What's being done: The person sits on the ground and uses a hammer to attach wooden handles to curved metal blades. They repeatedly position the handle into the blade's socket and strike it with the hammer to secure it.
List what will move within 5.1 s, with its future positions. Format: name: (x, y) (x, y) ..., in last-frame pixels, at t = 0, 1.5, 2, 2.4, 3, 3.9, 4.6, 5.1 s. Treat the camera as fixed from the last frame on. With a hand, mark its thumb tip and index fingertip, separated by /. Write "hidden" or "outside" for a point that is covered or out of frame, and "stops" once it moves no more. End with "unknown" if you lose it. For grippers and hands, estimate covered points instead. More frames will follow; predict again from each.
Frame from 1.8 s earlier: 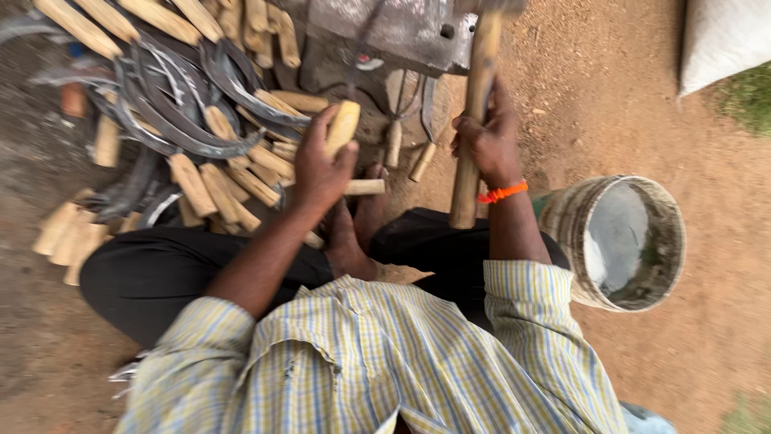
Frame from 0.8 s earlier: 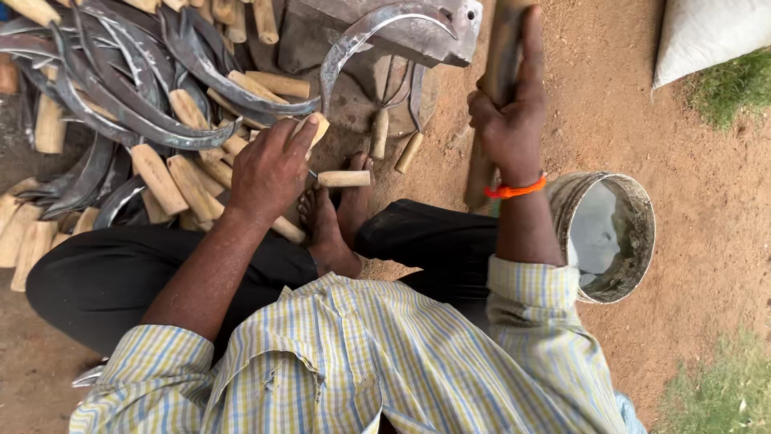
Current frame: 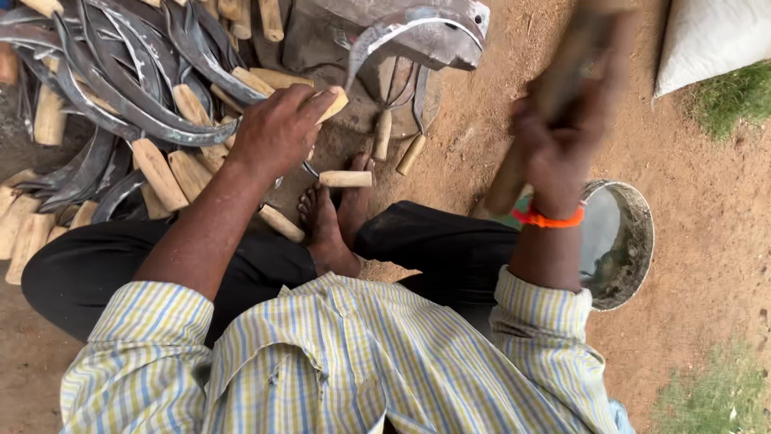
wooden-handled hammer: (560, 78) (568, 72) (471, 75) (530, 70) (453, 84) (467, 56) (527, 59) (452, 63)
sickle with pale wooden handle: (360, 51) (390, 40) (394, 33) (387, 40) (396, 21) (375, 41) (352, 54) (335, 58)
left hand: (311, 124)/(328, 94) (344, 111)/(362, 73) (340, 101)/(368, 64) (346, 111)/(362, 73) (345, 82)/(368, 48) (325, 118)/(345, 78) (305, 132)/(325, 96) (295, 144)/(309, 105)
right hand: (535, 114)/(608, 60) (506, 105)/(584, 65) (483, 109)/(534, 51) (489, 105)/(547, 66) (450, 123)/(482, 47) (464, 126)/(482, 50) (489, 93)/(552, 28) (461, 119)/(481, 35)

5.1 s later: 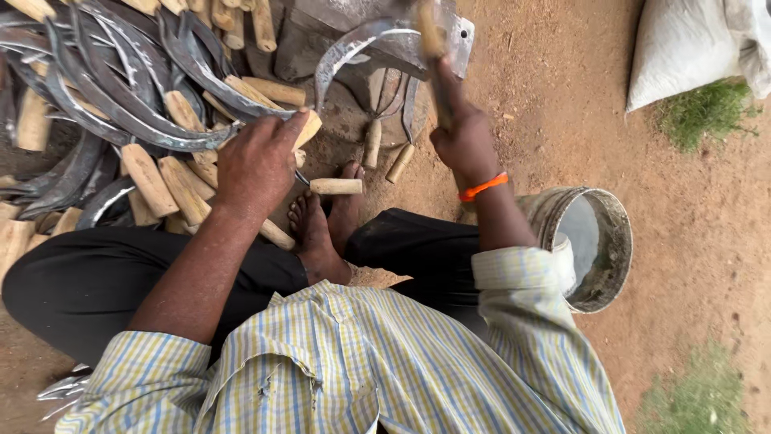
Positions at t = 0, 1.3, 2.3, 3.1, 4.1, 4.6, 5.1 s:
wooden-handled hammer: (440, 75) (441, 90) (489, 61) (453, 60) (448, 57) (432, 50) (433, 91)
sickle with pale wooden handle: (326, 69) (273, 65) (361, 25) (362, 61) (356, 100) (351, 110) (339, 66)
left hand: (285, 151)/(300, 113) (245, 166)/(251, 120) (339, 66)/(350, 61) (325, 105)/(334, 104) (294, 140)/(309, 136) (281, 149)/(298, 146) (331, 149)/(311, 103)
right hand: (449, 129)/(466, 48) (442, 148)/(452, 81) (463, 97)/(513, 31) (441, 124)/(466, 44) (441, 105)/(456, 36) (429, 100)/(435, 32) (433, 154)/(445, 90)

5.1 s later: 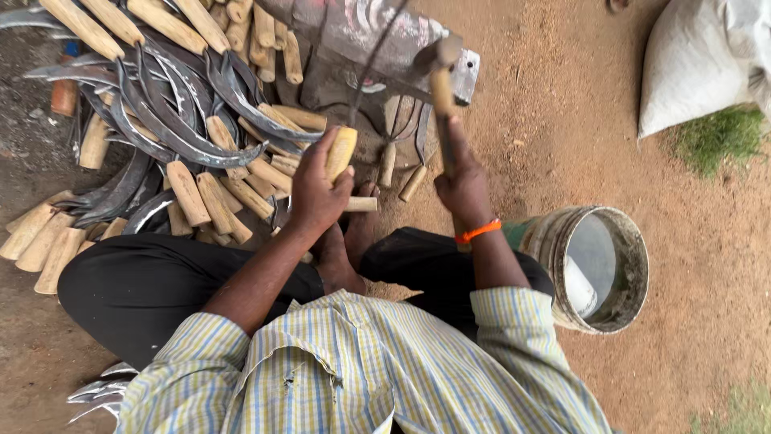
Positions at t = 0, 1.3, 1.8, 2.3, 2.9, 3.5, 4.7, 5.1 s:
wooden-handled hammer: (445, 118) (437, 117) (462, 116) (534, 100) (505, 99) (528, 92) (427, 107) (445, 88)
sickle with pale wooden handle: (359, 96) (369, 56) (377, 62) (379, 60) (393, 50) (392, 58) (358, 72) (358, 66)
left hand: (350, 171)/(333, 129) (365, 101)/(358, 90) (375, 107)/(353, 90) (376, 106)/(354, 87) (336, 86)/(339, 61) (344, 85)/(346, 68) (363, 136)/(334, 111) (302, 123)/(324, 88)
right hand: (445, 176)/(456, 117) (446, 169)/(460, 106) (431, 152)/(455, 106) (446, 143)/(487, 120) (481, 158)/(525, 100) (490, 131)/(543, 89) (419, 164)/(447, 105) (435, 139)/(454, 70)

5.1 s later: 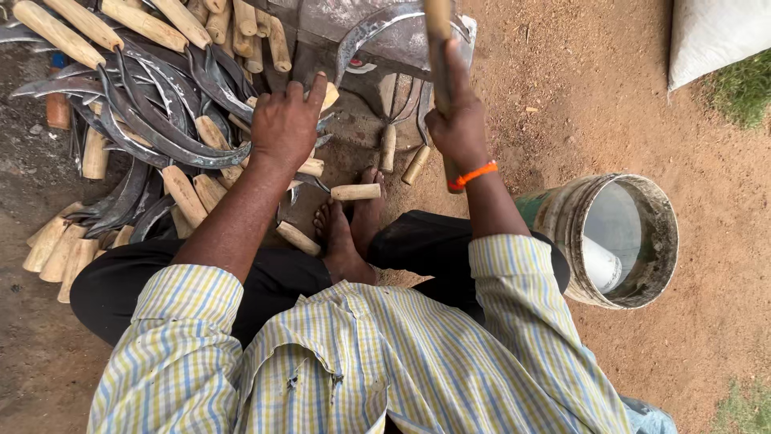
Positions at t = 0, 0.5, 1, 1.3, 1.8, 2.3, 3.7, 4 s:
wooden-handled hammer: (442, 60) (453, 60) (415, 63) (424, 77) (416, 82) (436, 82) (432, 96) (473, 167)
sickle with pale wooden handle: (349, 46) (341, 49) (338, 52) (342, 57) (336, 58) (289, 77) (206, 63) hidden
left hand: (298, 113)/(316, 73) (297, 121)/(312, 79) (291, 123)/(306, 82) (353, 133)/(328, 94) (360, 133)/(329, 100) (285, 178)/(282, 141) (221, 122)/(208, 99) unknown
right hand: (436, 116)/(450, 40) (443, 108)/(465, 30) (425, 120)/(426, 44) (435, 141)/(443, 70) (414, 151)/(431, 82) (431, 142)/(452, 72) (435, 128)/(460, 77) (495, 139)/(505, 139)

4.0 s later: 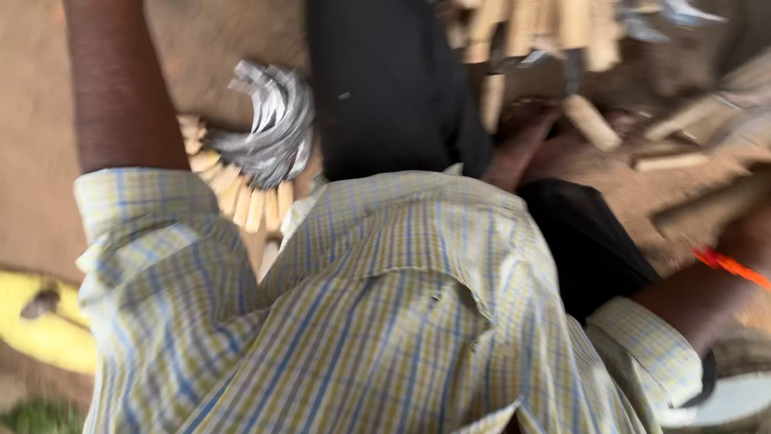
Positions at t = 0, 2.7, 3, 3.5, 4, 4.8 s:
wooden-handled hammer: (717, 203) outside outside outside outside outside
right hand: (745, 193)/(747, 202) outside outside outside (750, 111)/outside (736, 136)/outside

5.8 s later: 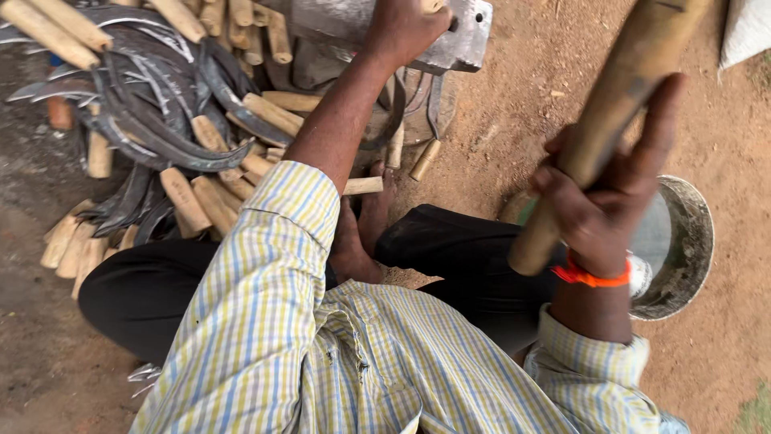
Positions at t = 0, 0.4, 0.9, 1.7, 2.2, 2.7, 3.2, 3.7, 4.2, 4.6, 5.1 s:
wooden-handled hammer: (614, 102) (534, 80) (573, 83) (531, 46) (471, 59) (465, 59) (466, 81) (488, 85) (401, 77) (567, 47) (467, 78)
sickle with wooden handle and dark blade: (399, 90) (398, 80) (395, 50) (408, 32) (340, 81) (349, 74) (358, 67) (365, 24) (367, 37) (373, 15) (365, 25)
left hand: (445, 13)/(436, 2) (425, 29)/(416, 9) (439, 7)/outside (431, 9)/outside (396, 28)/outside (278, 155)/(265, 77) (364, 142)/(345, 106) (373, 79)/(370, 69) (385, 70)/(375, 62) (386, 65)/(376, 59) (369, 87)/(343, 62)
right hand: (551, 168)/(670, 96) (508, 142)/(545, 42) (519, 146)/(603, 69) (510, 131)/(545, 34) (461, 129)/(478, 53) (444, 129)/(462, 53) (454, 133)/(487, 61) (477, 138)/(527, 72) (431, 135)/(457, 72) (482, 109)/(518, 71) (465, 135)/(488, 66)

